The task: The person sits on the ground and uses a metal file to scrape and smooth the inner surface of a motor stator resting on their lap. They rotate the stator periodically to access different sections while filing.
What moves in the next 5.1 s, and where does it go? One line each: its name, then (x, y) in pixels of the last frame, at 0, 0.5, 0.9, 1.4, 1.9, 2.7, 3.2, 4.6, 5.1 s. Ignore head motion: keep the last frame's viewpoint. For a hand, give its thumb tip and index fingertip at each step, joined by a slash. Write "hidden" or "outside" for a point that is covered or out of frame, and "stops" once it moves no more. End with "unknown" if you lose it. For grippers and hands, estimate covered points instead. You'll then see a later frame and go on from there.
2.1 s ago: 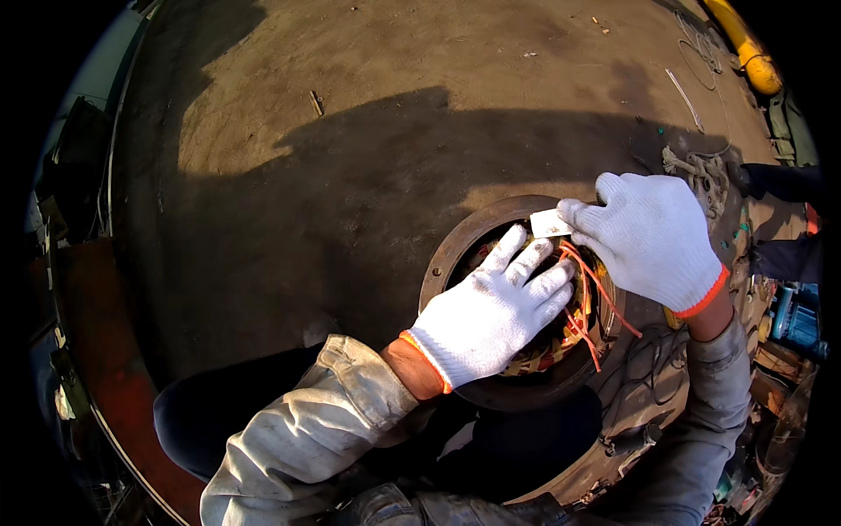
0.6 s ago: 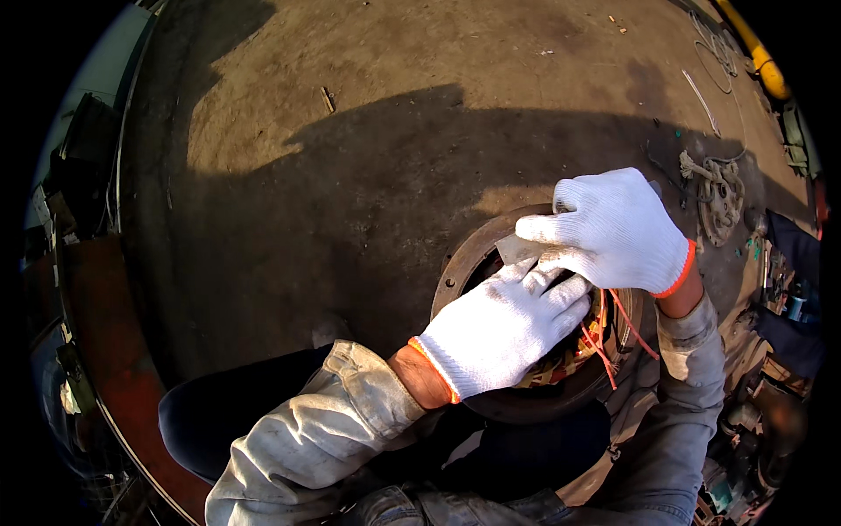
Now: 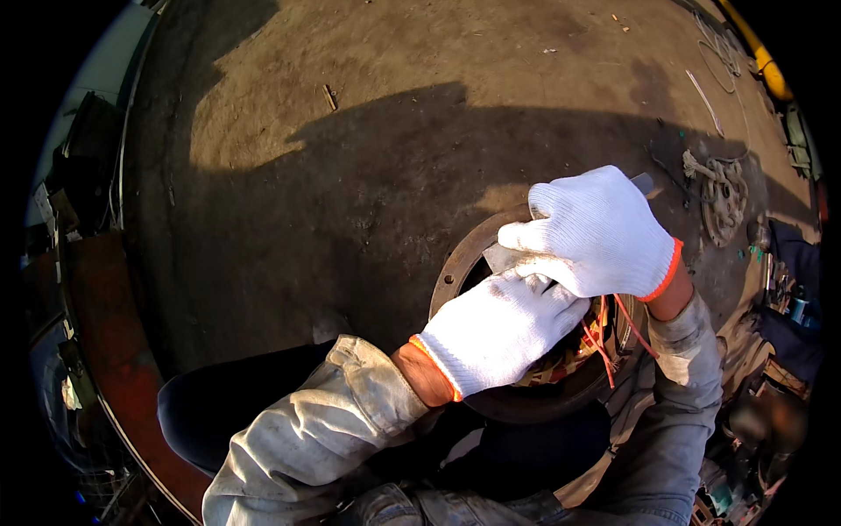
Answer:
flat metal file: (523, 252) (533, 241) (553, 214) (663, 248) (634, 298) (614, 273) (598, 260) (607, 249) (596, 250)
left hand: (544, 340)/(585, 302) (548, 335)/(584, 300) (544, 335)/(583, 295) (459, 369)/(447, 342) (532, 342)/(590, 324) (552, 342)/(598, 312) (549, 338)/(598, 312) (557, 323)/(605, 297) (561, 324)/(608, 293)
right hand: (526, 272)/(510, 240) (528, 266)/(516, 238) (555, 228)/(542, 197) (653, 264)/(663, 218) (629, 325)/(642, 291) (620, 307)/(621, 272) (615, 290)/(608, 254) (618, 274)/(613, 238) (611, 272)/(601, 240)

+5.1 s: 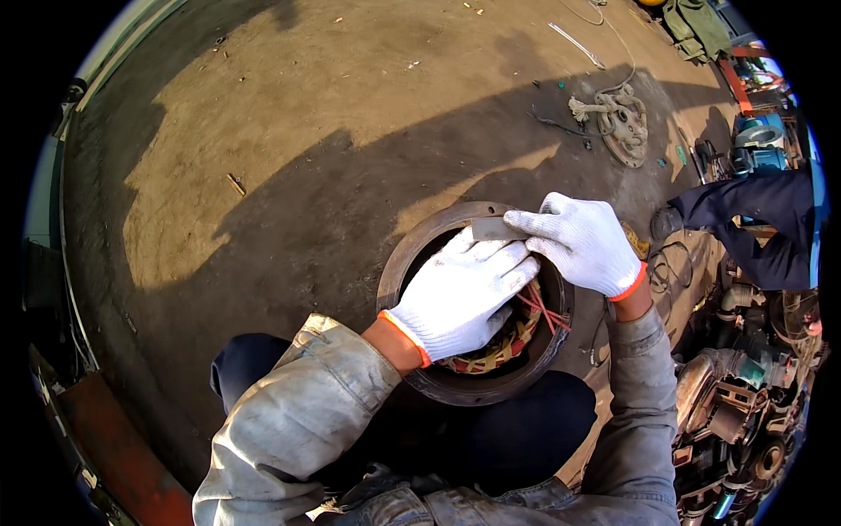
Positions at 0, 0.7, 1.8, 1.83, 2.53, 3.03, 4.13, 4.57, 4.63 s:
flat metal file: (509, 229) (494, 212) (526, 250) (526, 248) (501, 234) (535, 242) (543, 254) (517, 232) (512, 231)
left hand: (505, 304)/(535, 261) (496, 308)/(525, 267) (486, 308)/(524, 266) (486, 310)/(524, 268) (478, 309)/(517, 266) (480, 301)/(521, 267) (483, 309)/(528, 276) stops
right hand: (530, 242)/(510, 219) (512, 233)/(496, 202) (534, 267)/(525, 234) (532, 269)/(523, 236) (511, 246)/(492, 214) (549, 259)/(538, 223) (556, 275)/(550, 249) (538, 252)/(526, 230) (532, 249)/(520, 227)

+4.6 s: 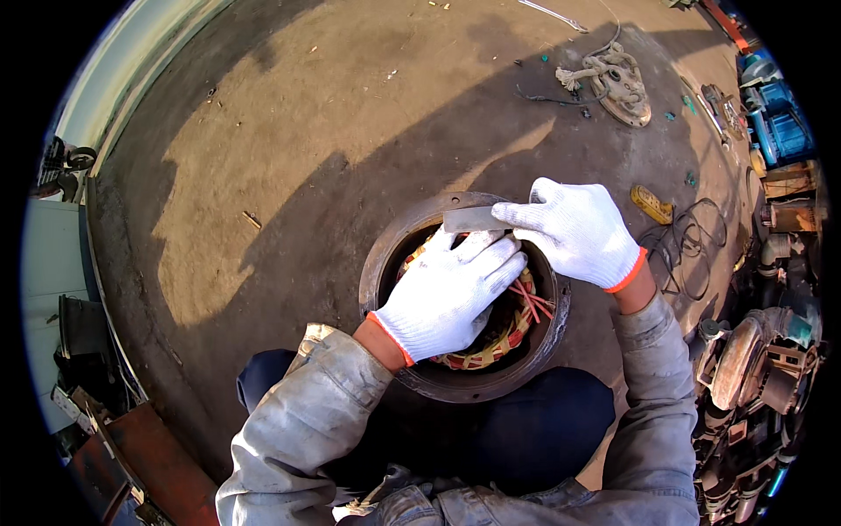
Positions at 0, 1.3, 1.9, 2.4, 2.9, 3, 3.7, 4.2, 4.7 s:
flat metal file: (493, 218) (447, 217) (496, 96) (585, 317) (545, 328) (542, 329) (540, 294) (539, 283) (538, 258)
left hand: (480, 308)/(519, 262) (484, 294)/(519, 260) (483, 301)/(522, 268) (479, 301)/(527, 267) (476, 303)/(527, 273) (477, 307)/(528, 278) (473, 310)/(522, 287) (472, 315)/(523, 293) (475, 318)/(529, 296)
right hand: (517, 233)/(501, 213) (470, 211)/(442, 204) (511, 146)/(499, 99) (585, 355)/(593, 318) (532, 360)/(548, 336) (529, 364)/(545, 340) (536, 326)/(546, 297) (540, 311)/(545, 279) (547, 277)/(539, 248)

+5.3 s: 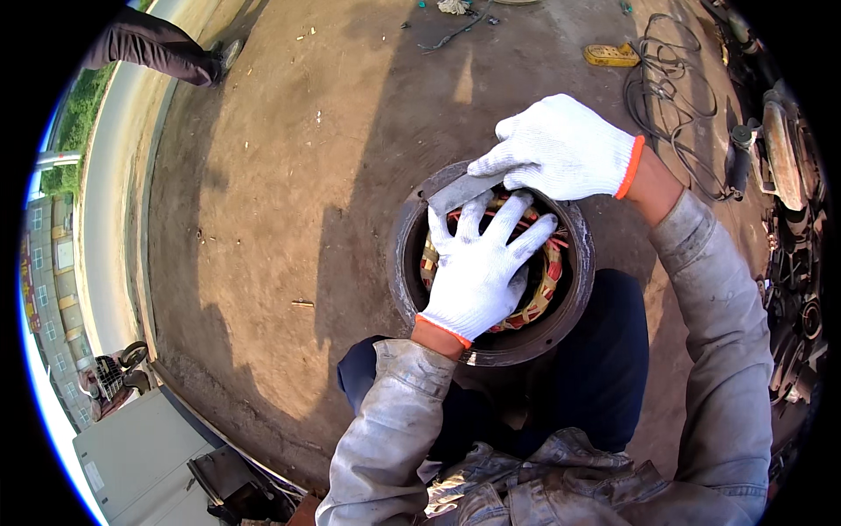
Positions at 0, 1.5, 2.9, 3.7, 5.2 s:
flat metal file: (476, 184) (479, 202) (576, 309) (581, 271) (639, 203)
left hand: (517, 268)/(548, 224) (521, 273)/(552, 226) (504, 263)/(561, 247) (507, 267)/(559, 245) (514, 232)/(520, 147)
right hand: (511, 181)/(484, 169) (522, 194)/(495, 170) (559, 339)/(581, 315) (577, 297)/(586, 268) (630, 240)/(638, 208)

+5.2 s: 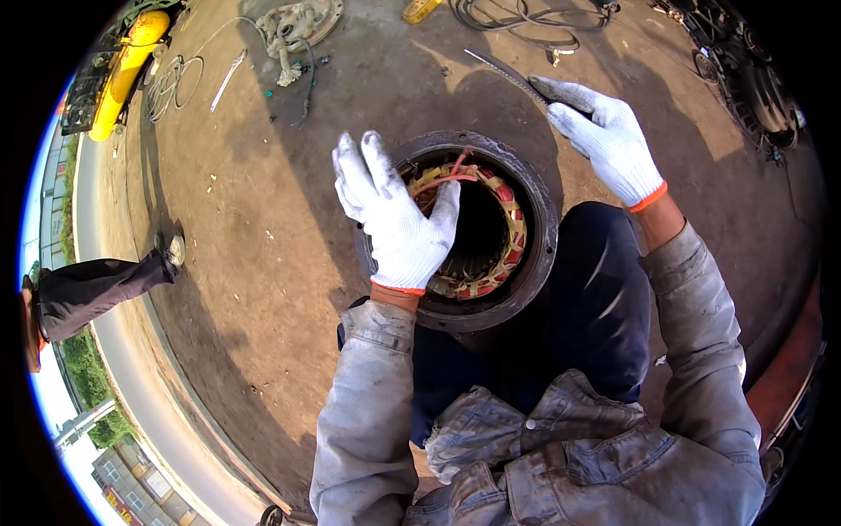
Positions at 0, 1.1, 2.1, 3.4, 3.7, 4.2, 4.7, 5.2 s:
flat metal file: (526, 85) (527, 177) (468, 146) (625, 202) (583, 254) (550, 269) (554, 234) (532, 190)
left hand: (460, 195)/(399, 133) (481, 209)/(481, 172) (475, 210)/(482, 174) (480, 231)/(495, 170) (477, 238)/(518, 196) (480, 236)/(523, 201) (478, 237)/(514, 203) (479, 237)/(516, 207)
right hand: (545, 119)/(531, 90) (550, 207)/(539, 176) (497, 141)/(466, 133) (638, 251)/(636, 198) (585, 307)/(598, 259) (538, 302)/(556, 275) (557, 270)/(564, 238) (551, 233)/(548, 198)

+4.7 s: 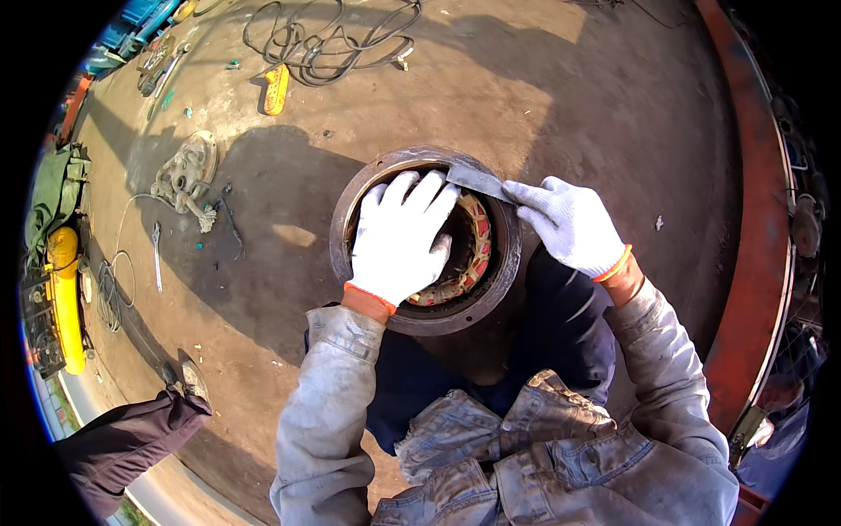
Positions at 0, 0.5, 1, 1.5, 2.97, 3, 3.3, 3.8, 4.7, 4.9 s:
flat metal file: (498, 188) (457, 169) (451, 164) (409, 173) (503, 202) (508, 204) (502, 193) (476, 177) (443, 162) (449, 159)
left hand: (445, 238)/(452, 190) (446, 237)/(456, 192) (446, 236)/(458, 191) (442, 229)/(456, 187) (439, 228)/(452, 186) (439, 228)/(451, 186) (437, 222)/(451, 187) (428, 224)/(450, 191) (427, 225)/(451, 187) (431, 231)/(455, 192)
right hand: (522, 212)/(508, 185) (496, 188)/(474, 165) (484, 167)/(461, 153) (447, 162)/(422, 148) (521, 228)/(512, 201) (525, 228)/(516, 202) (517, 213)/(506, 187) (508, 193)/(492, 171) (466, 159)/(443, 151) (476, 159)/(453, 153)

